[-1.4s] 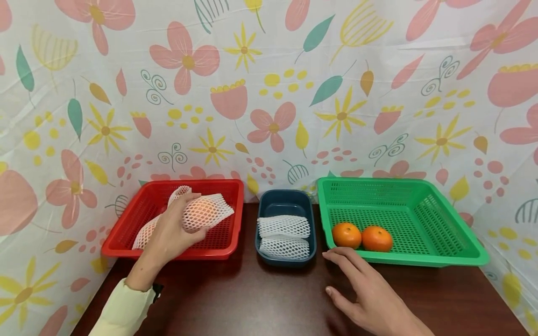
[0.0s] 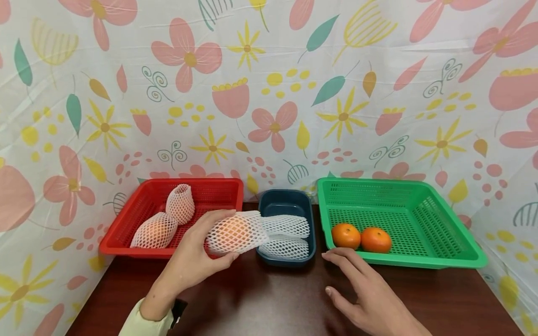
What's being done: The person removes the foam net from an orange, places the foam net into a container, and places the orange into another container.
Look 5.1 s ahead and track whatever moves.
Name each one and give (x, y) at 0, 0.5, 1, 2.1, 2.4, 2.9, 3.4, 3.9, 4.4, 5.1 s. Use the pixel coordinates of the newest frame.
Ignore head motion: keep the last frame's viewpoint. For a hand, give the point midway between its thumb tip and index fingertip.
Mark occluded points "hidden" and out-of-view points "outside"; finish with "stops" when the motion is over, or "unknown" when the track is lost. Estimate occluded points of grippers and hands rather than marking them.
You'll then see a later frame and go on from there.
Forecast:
orange: (233, 232) (246, 244) (257, 253) (278, 267) (279, 268) (281, 269) (288, 271) (295, 273) (299, 275) (303, 278)
white foam net: (238, 232) (251, 244) (262, 254) (282, 269) (284, 270) (286, 271) (292, 274) (299, 278) stops
left hand: (245, 235) (256, 245) (267, 253) (288, 266) (290, 267) (292, 268) (297, 270) (302, 273) (300, 275) (294, 276)
right hand: (331, 272) (330, 272) (326, 270) (320, 274) (319, 275) (312, 277) (309, 280) (306, 282) (306, 281) (309, 286)

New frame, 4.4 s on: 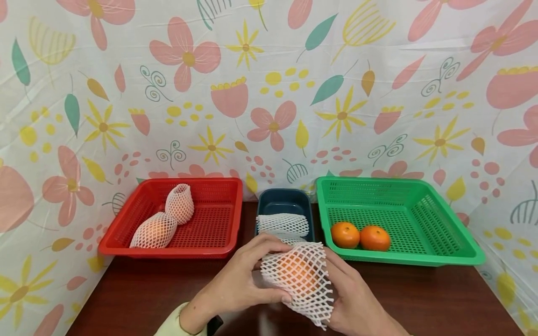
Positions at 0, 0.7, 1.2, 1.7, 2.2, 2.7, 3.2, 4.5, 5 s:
orange: (298, 273) (303, 276) (305, 278) (308, 278) (311, 276) (316, 270) (319, 263) (344, 247) (359, 240)
white foam net: (300, 278) (300, 279) (294, 275) (292, 270) (288, 265) (282, 257) (275, 242) (273, 209) (277, 203)
left hand: (300, 273) (294, 274) (291, 273) (288, 268) (283, 263) (276, 252) (270, 240) (268, 214) (271, 207)
right hand: (306, 280) (309, 285) (311, 286) (320, 284) (320, 277) (323, 269) (328, 265) (352, 251) (366, 243)

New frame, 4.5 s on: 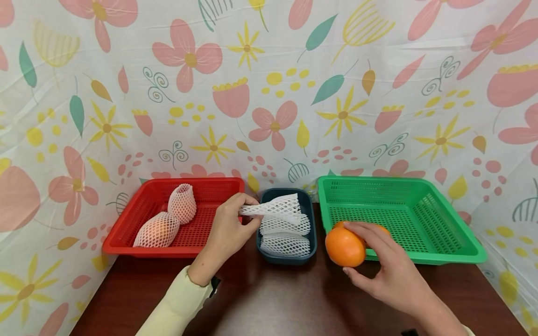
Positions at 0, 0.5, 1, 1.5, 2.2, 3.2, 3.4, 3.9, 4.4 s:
orange: (346, 245) (361, 238) (378, 230) (389, 226) (404, 225) (409, 229) (409, 230) (405, 233) (403, 235)
white foam net: (275, 208) (279, 202) (283, 200) (286, 201) (291, 206) (293, 222) stops
left hand: (270, 213) (273, 206) (277, 203) (282, 201) (287, 206) (293, 226) stops
right hand: (354, 249) (368, 241) (385, 231) (396, 226) (410, 224) (414, 227) (414, 228) (411, 231) (409, 234)

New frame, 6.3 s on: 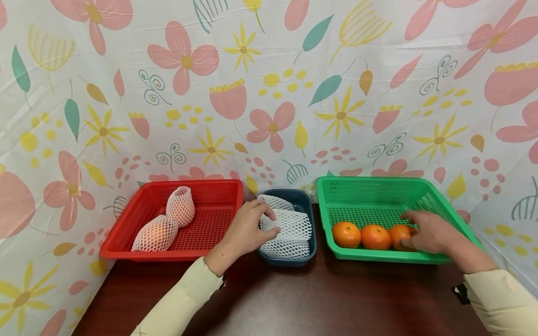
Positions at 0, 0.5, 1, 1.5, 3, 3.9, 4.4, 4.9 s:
left hand: (285, 225) (280, 222) (275, 221) (270, 221) (248, 231) (223, 225) (205, 219) (188, 216)
right hand: (409, 230) (405, 223) (399, 218) (392, 222) (360, 250) (348, 267) (346, 271) (347, 271)

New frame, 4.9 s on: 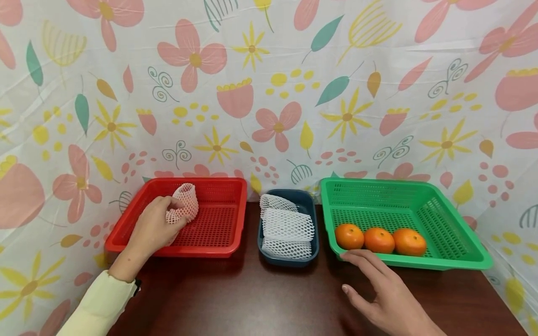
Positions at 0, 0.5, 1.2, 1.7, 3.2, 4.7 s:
orange: (164, 229) (164, 229) (164, 229) (163, 229) (165, 225) (168, 216)
left hand: (192, 213) (181, 210) (180, 211) (175, 221) (172, 226) (177, 215)

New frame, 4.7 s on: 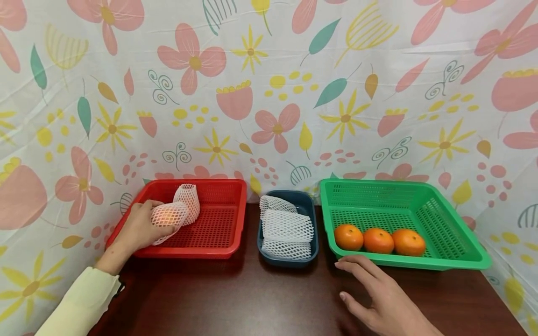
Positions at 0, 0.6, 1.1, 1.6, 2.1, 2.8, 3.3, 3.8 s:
orange: (168, 217) (176, 219) (186, 222) (204, 233) (227, 245) (253, 259) (272, 268) (284, 273)
white foam net: (170, 218) (179, 219) (191, 222) (209, 233) (231, 245) (256, 260) (275, 270) (287, 274)
left hand: (177, 217) (185, 217) (196, 221) (217, 229) (240, 241) (264, 256) (284, 265) (295, 270)
right hand: (345, 281) (346, 281) (346, 281) (346, 280) (345, 280) (341, 281) (332, 282) (325, 281)

